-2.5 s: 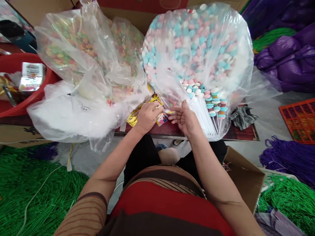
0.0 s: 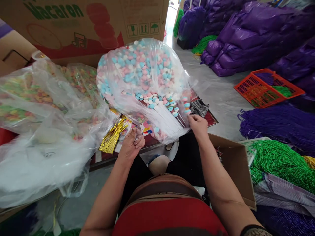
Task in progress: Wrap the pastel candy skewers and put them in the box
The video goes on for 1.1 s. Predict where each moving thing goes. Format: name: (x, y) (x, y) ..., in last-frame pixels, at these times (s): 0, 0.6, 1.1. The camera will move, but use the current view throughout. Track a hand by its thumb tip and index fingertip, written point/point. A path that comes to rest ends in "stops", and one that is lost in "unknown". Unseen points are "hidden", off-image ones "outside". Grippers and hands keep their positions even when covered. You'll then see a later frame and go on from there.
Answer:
pastel candy skewer: (187, 106) (169, 130) (169, 134)
clear printed candy wrapper: (138, 132) (145, 133) (155, 135)
left hand: (137, 130)/(139, 136) (138, 132)/(138, 138) (143, 132)/(145, 138)
right hand: (188, 116)/(186, 118) (182, 130)/(179, 130) (182, 131)/(182, 132)

